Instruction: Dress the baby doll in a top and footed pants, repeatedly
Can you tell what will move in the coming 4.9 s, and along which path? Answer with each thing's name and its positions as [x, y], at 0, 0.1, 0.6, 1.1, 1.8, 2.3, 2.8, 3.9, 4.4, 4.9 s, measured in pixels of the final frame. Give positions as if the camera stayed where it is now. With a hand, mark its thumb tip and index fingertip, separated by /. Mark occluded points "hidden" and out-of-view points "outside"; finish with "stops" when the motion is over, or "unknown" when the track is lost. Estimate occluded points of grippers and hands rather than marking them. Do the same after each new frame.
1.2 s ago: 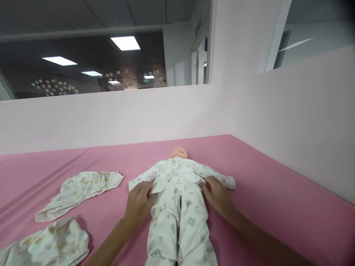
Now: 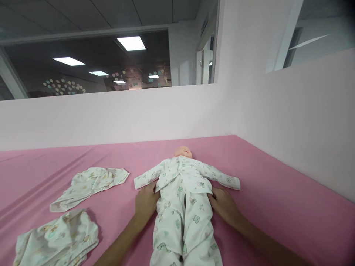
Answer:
white baby top with green print: [183, 171] [183, 172] [182, 172] [181, 171] [181, 176] [184, 180] [184, 178] [179, 179] [181, 177] [181, 175]
left hand: [156, 192]/[158, 195] [152, 195]/[155, 197] [150, 200]/[153, 205] [170, 195]/[174, 198] [175, 162]/[177, 165] [180, 166]/[181, 168] [179, 161]/[181, 159] [176, 165]/[179, 164] [180, 171]/[182, 167] [181, 171]/[184, 170]
right hand: [208, 191]/[213, 203] [208, 194]/[218, 207] [212, 200]/[215, 205] [188, 192]/[188, 199] [181, 161]/[182, 158] [185, 158]/[184, 159] [187, 157]/[187, 159] [178, 165]/[184, 172] [182, 168]/[188, 170] [184, 166]/[188, 167]

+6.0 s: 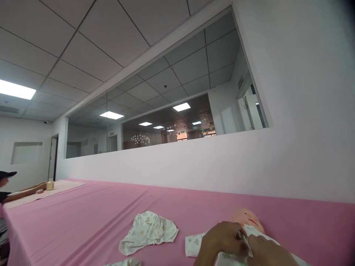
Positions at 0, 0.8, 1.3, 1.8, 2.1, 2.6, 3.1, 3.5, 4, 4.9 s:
white baby top with green print: [248, 240] [250, 242] [253, 251] [254, 253] [252, 252] outside outside outside [286, 262] [211, 250]
baby doll with white cloth body: [249, 238] [249, 238] [249, 238] [249, 238] [249, 238] [249, 238] [249, 238] [249, 238] [241, 259] [240, 260]
left hand: [243, 251]/[248, 244] [248, 265]/[257, 258] outside outside [249, 264]/outside [197, 224]/[199, 232] [191, 234]/[192, 235] [200, 224]/[201, 222] [211, 241]/[213, 244] [213, 250]/[209, 233]
right hand: [258, 257]/[251, 253] [263, 264]/[258, 265] outside outside outside [332, 258]/outside outside [238, 240]/[235, 236] [227, 254]/[214, 229] [228, 250]/[219, 225]

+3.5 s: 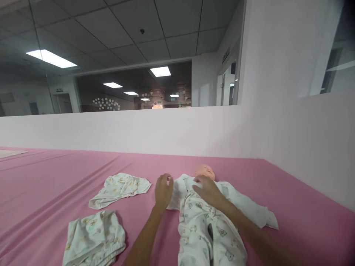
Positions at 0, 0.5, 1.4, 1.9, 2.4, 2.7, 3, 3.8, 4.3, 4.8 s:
white baby top with green print: [236, 200] [225, 194] [176, 196] [176, 195] [174, 197] [174, 197] [175, 198] [243, 204] [245, 205] [247, 206]
baby doll with white cloth body: [203, 197] [204, 198] [204, 196] [212, 193] [213, 196] [214, 195] [214, 196] [208, 196] [214, 191] [214, 190]
left hand: [169, 180]/[170, 178] [177, 190]/[177, 192] [177, 195]/[175, 185] [169, 192]/[170, 190] [167, 192]/[170, 191] [166, 190]/[165, 193] [162, 189]/[161, 193] [164, 190]/[161, 187] [190, 172]/[189, 173] [234, 192]/[238, 193]
right hand: [198, 186]/[196, 184] [187, 196]/[179, 183] [189, 193]/[184, 179] [199, 185]/[193, 178] [181, 191]/[176, 186] [181, 190]/[180, 186] [183, 187]/[182, 184] [178, 183]/[177, 176] [279, 208]/[290, 223] [295, 208]/[295, 215]

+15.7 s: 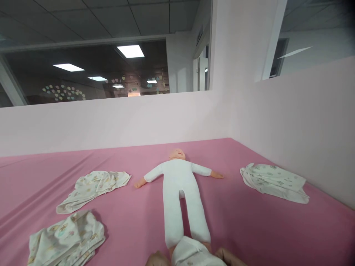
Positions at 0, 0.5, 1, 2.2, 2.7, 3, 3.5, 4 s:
white baby pants with green print: hidden hidden [205, 245] [213, 232] [218, 212] [220, 175] [216, 184] [231, 171]

